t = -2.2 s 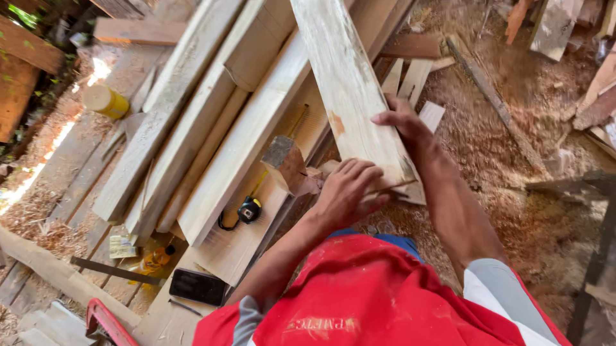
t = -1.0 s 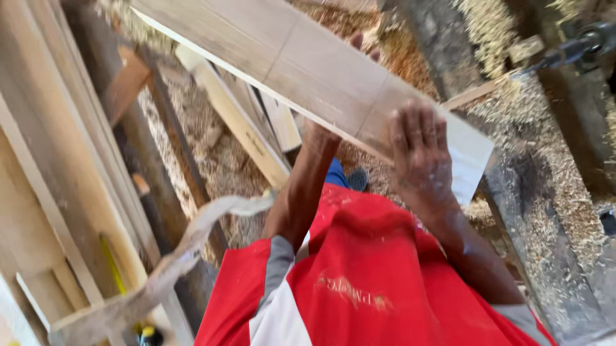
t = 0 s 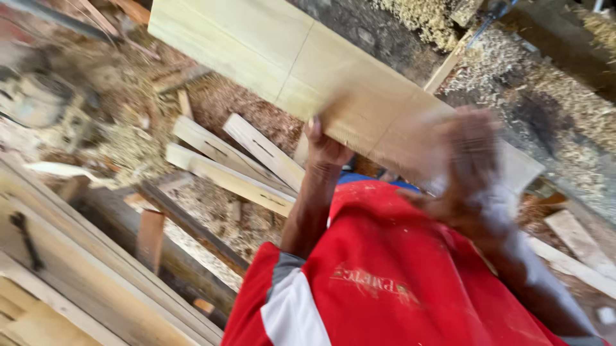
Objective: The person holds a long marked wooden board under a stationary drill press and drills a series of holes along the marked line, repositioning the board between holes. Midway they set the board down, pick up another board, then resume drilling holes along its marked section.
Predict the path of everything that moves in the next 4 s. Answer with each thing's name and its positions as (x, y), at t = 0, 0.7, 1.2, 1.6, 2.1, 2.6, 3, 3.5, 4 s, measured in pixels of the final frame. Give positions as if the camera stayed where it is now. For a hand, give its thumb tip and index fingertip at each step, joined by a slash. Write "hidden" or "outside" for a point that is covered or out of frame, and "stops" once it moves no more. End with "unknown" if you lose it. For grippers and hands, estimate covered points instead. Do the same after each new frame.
long pale board with pencil marks: (337, 91) (281, 36) (578, 96) (541, 104) (463, 85) (450, 88) (436, 69) (440, 58) (442, 58)
left hand: (306, 117)/(342, 85) (344, 61)/(358, 68) (518, 87)/(497, 90) (477, 107)/(473, 68) (393, 62)/(410, 45) (396, 72)/(409, 53) (420, 78)/(426, 38) (419, 168)/(411, 147) (426, 171)/(419, 154)
right hand: (406, 183)/(446, 125) (428, 180)/(457, 141) (552, 114)/(578, 84) (572, 106)/(573, 102) (488, 115)/(497, 97) (498, 147)/(513, 124) (522, 126)/(532, 116) (523, 119)/(533, 103) (523, 115)/(533, 101)

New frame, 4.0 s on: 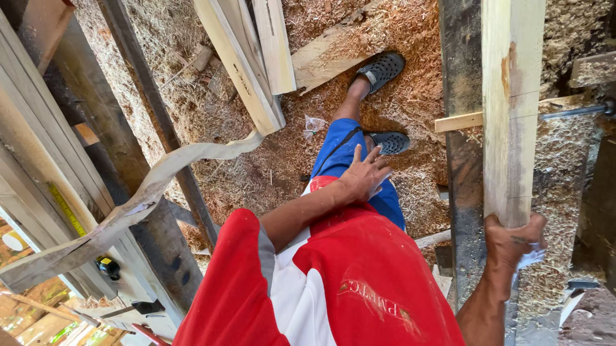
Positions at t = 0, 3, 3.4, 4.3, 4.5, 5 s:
long pale board with pencil marks: (512, 96) hidden (558, 135) (477, 145) (485, 156) (494, 159)
short whitish slotted plank: (273, 37) (263, 16) (409, 62) stops
left hand: (379, 189)/(389, 169) (300, 72)/(281, 61) (312, 85)/(300, 75) (436, 44)/(485, 29) (461, 51)/(503, 44) (507, 25)/(512, 29)

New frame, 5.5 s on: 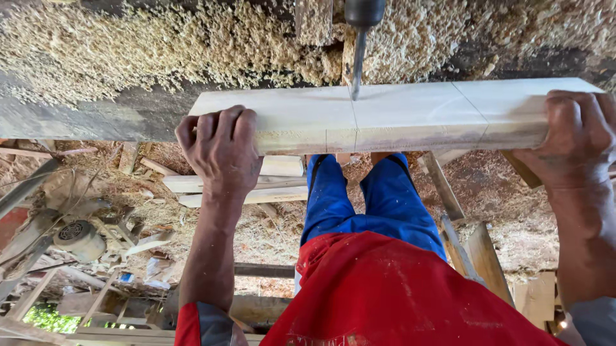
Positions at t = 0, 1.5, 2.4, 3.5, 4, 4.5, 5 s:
long pale board with pencil marks: (399, 117) (404, 104) (407, 97) (411, 93) (403, 121) (331, 126) (306, 113)
left hand: (246, 116)/(248, 116) (245, 102)/(252, 107) (241, 94)/(250, 98) (245, 89)/(247, 94) (247, 136)/(248, 111) (229, 128)/(215, 99) (224, 110)/(211, 98)
right hand: (502, 135)/(551, 119) (510, 115)/(553, 101) (533, 115)/(563, 91) (521, 108)/(563, 88) (499, 132)/(524, 122) (462, 144)/(484, 143) (450, 119)/(467, 122)

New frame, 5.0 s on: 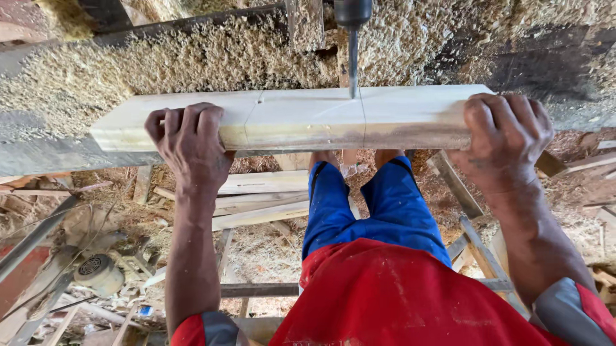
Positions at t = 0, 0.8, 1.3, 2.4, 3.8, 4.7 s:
long pale board with pencil marks: (310, 119) (304, 116) (306, 111) (307, 125) (315, 111) (315, 103)
left hand: (230, 126)/(217, 115) (208, 117)/(216, 113) (216, 117)/(215, 113) (219, 120)/(222, 110) (221, 121)/(224, 117) (227, 125)/(224, 115)
right hand: (455, 109)/(473, 109) (441, 114)/(467, 112) (448, 107)/(465, 101) (456, 119)/(461, 123) (467, 104)/(480, 100) (461, 89)/(487, 78)

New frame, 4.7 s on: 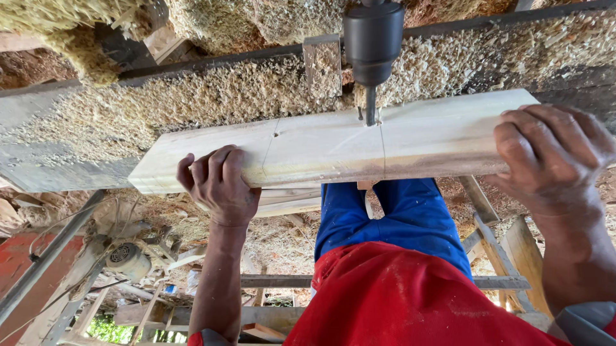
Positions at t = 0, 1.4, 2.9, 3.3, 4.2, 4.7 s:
long pale board with pencil marks: (329, 146) (330, 152) (338, 152) (334, 144) (345, 155) (345, 152)
left hand: (244, 161)/(241, 153) (234, 148)/(242, 148) (242, 153)/(251, 150) (252, 156)/(246, 146) (253, 161)/(260, 151) (251, 161)/(261, 154)
right hand: (479, 138)/(507, 131) (478, 147)/(499, 142) (486, 154)/(510, 151) (500, 159)/(515, 146) (492, 162)/(516, 154) (505, 146)/(516, 149)

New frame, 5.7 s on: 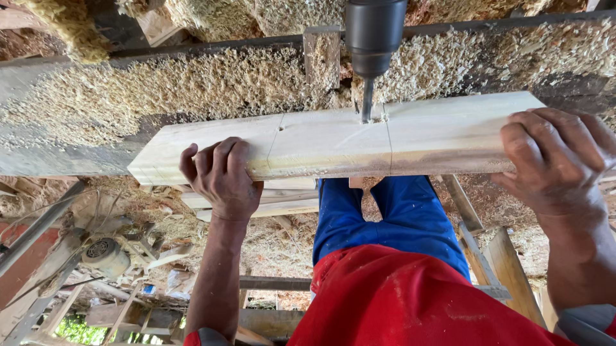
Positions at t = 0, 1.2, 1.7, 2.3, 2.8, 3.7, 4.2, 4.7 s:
long pale board with pencil marks: (335, 142) (335, 146) (325, 136) (336, 151) (341, 147) (343, 146) (340, 127) (367, 121)
left hand: (241, 150)/(246, 145) (238, 150)/(243, 143) (233, 142)/(235, 136) (241, 141)/(253, 140) (247, 141)/(256, 139) (250, 148)/(257, 143) (277, 140)/(274, 121) (275, 141)/(276, 124)
right hand: (486, 155)/(512, 135) (480, 145)/(502, 146) (477, 140)/(502, 132) (474, 166)/(500, 159) (488, 170)/(511, 157) (501, 158)/(515, 148) unknown

